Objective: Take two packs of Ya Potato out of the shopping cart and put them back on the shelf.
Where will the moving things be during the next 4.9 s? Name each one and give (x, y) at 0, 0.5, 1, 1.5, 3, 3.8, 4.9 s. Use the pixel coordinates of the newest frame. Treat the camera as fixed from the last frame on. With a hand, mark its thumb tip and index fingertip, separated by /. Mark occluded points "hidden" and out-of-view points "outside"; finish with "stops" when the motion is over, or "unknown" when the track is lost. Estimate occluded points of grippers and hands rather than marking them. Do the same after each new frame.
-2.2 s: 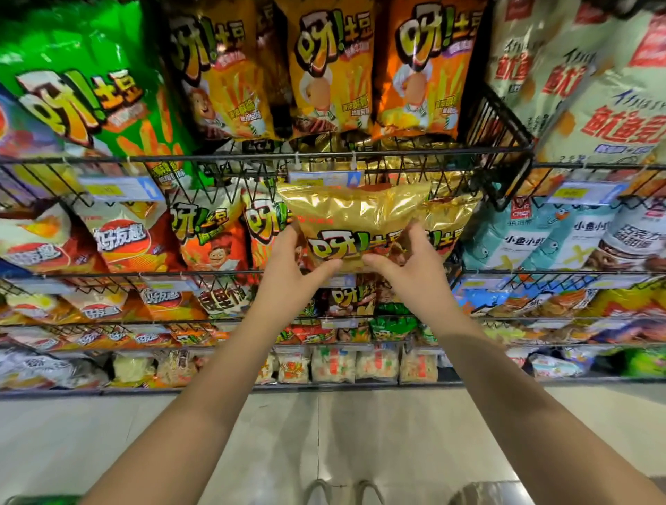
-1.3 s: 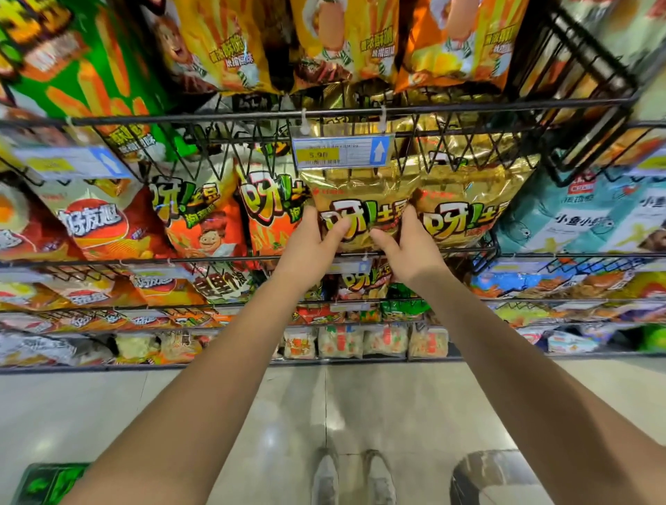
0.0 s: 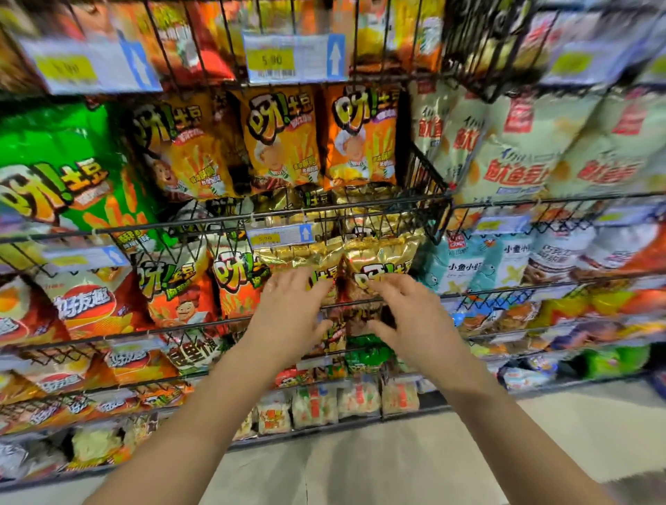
left hand: (332, 318)/(330, 275) (513, 401)/(524, 349) outside outside outside outside outside
right hand: (368, 321)/(371, 278) (551, 440)/(571, 393) outside outside outside outside outside

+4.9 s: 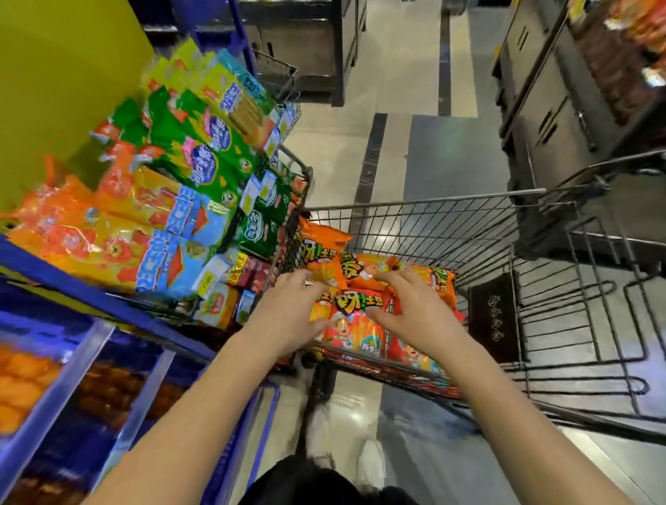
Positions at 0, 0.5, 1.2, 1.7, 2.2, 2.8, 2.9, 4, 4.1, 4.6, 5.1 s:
orange Ya Potato bag: (322, 245) (322, 245) (322, 245) (323, 250) (329, 243) (372, 256) (376, 264) (407, 258) (413, 252) (421, 239) (419, 238)
yellow Ya Potato bag: (321, 312) (321, 312) (321, 312) (321, 312) (321, 312) (310, 308) (309, 310) (328, 247) (335, 237) (342, 226) (328, 233)
left hand: (333, 319)/(326, 283) (312, 282)/(310, 259) (311, 284)/(308, 269) (306, 293)/(303, 282) (307, 292)/(302, 279) (318, 300)/(301, 294) (318, 303)/(296, 297) (336, 235)/(313, 233) (340, 225)/(321, 224) (341, 206)/(324, 201) (322, 214)/(313, 213)
right hand: (367, 307)/(375, 269) (334, 277)/(343, 252) (329, 268)/(346, 254) (311, 268)/(334, 257) (322, 261)/(339, 245) (370, 266)/(382, 256) (374, 272)/(386, 267) (418, 250)/(426, 253) (425, 242)/(432, 248) (428, 223)/(427, 234) (423, 231)/(428, 231)

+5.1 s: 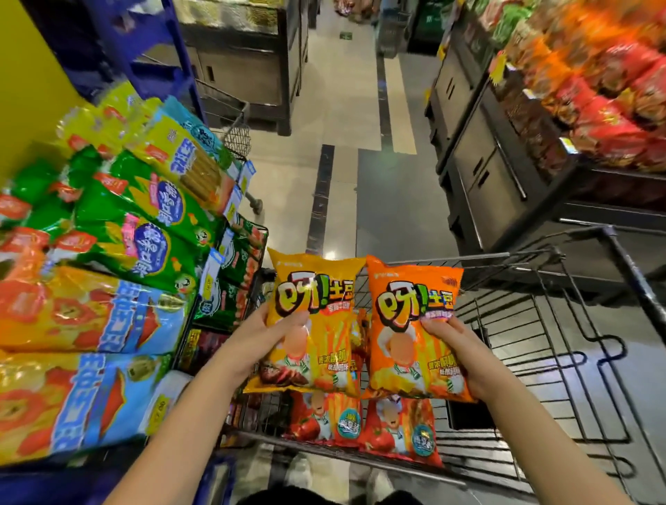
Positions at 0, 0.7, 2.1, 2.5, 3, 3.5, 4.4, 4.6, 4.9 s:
orange Ya Potato bag: (414, 328) (413, 371) hidden hidden hidden hidden hidden hidden hidden
yellow Ya Potato bag: (311, 323) (335, 449) hidden hidden hidden hidden hidden hidden hidden
left hand: (309, 310)/(291, 298) (341, 445)/(302, 426) unknown
right hand: (422, 325)/(418, 313) (426, 361)/(396, 341) unknown

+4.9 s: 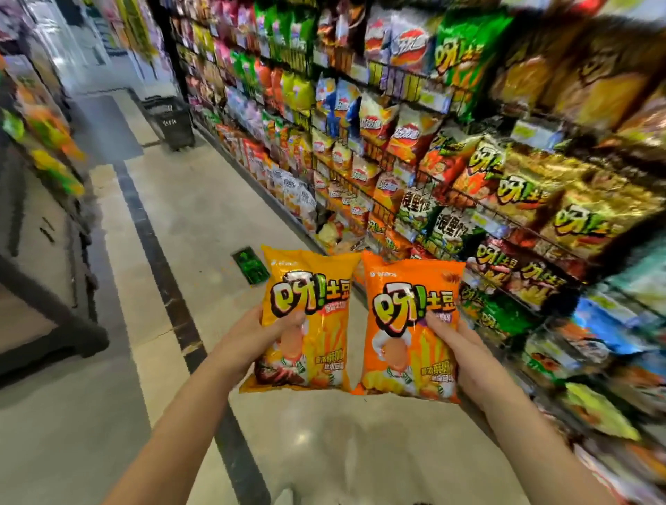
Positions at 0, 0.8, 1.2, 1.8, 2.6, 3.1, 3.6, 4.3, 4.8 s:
orange Ya Potato bag: (412, 327) (574, 240) (621, 173) (662, 128) outside outside outside outside outside
yellow Ya Potato bag: (307, 321) (474, 180) (519, 127) (535, 95) (537, 91) (539, 94) (545, 91) (572, 89) (584, 84)
left hand: (308, 311)/(302, 299) (474, 177)/(470, 169) (525, 120)/(512, 126) (536, 90)/(536, 91) (537, 85)/(539, 86) (544, 88)/(540, 91) (545, 81)/(547, 90) (574, 83)/(568, 93) (598, 49)/(577, 76)
right hand: (424, 313)/(420, 303) (599, 224)/(609, 232) (649, 148)/(652, 161) outside outside outside outside outside (603, 85)/(628, 86)

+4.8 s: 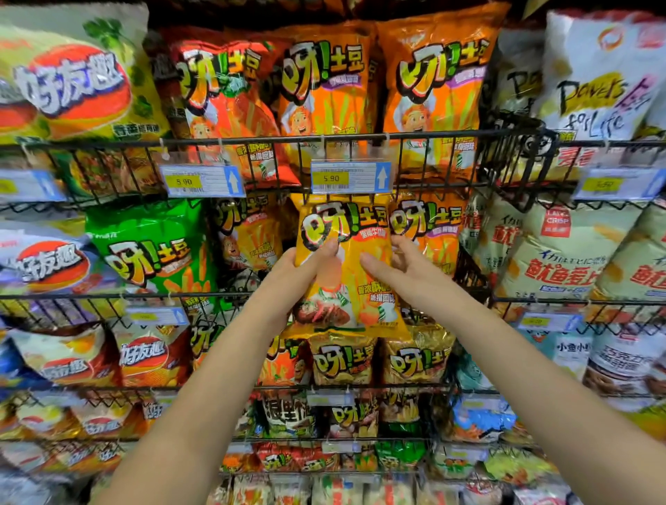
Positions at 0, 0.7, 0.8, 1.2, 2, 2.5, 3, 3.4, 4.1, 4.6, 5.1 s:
yellow Ya Potato bag: (346, 266) (328, 241) (327, 240) (334, 242) (333, 235) (333, 235) hidden hidden hidden hidden hidden
left hand: (338, 234)/(319, 241) (311, 217)/(283, 218) (316, 225)/(288, 217) (310, 256)/(290, 226) (346, 275)/(330, 234) (516, 394)/(520, 336) outside unknown
right hand: (365, 261)/(379, 246) (342, 218)/(370, 206) (341, 223)/(370, 209) (342, 243)/(372, 223) (368, 268)/(386, 233) (555, 420)/(583, 371) outside unknown

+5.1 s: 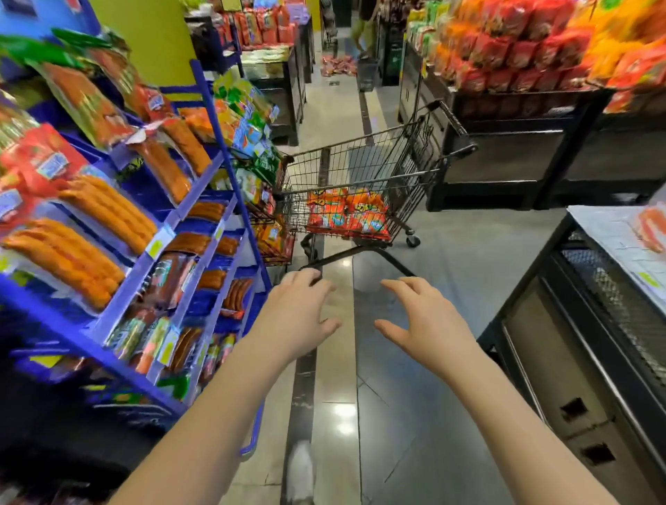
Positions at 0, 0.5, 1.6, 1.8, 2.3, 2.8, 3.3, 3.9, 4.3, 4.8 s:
left hand: (344, 316)/(336, 279) (325, 204)/(323, 189) (343, 147)/(339, 140) (337, 148)/(333, 142) (327, 151)/(325, 149) (331, 168)/(322, 178) (329, 187)/(328, 191) (330, 187)/(330, 196) (330, 183)/(330, 190) (328, 178)/(329, 181)
right hand: (375, 319)/(383, 279) (348, 208)/(356, 188) (357, 145)/(359, 136) (351, 146)/(353, 138) (341, 150)/(345, 146) (345, 167)/(347, 165) (348, 178)/(350, 177) (351, 184)/(354, 184) (353, 183)/(358, 185) (357, 178)/(365, 196)

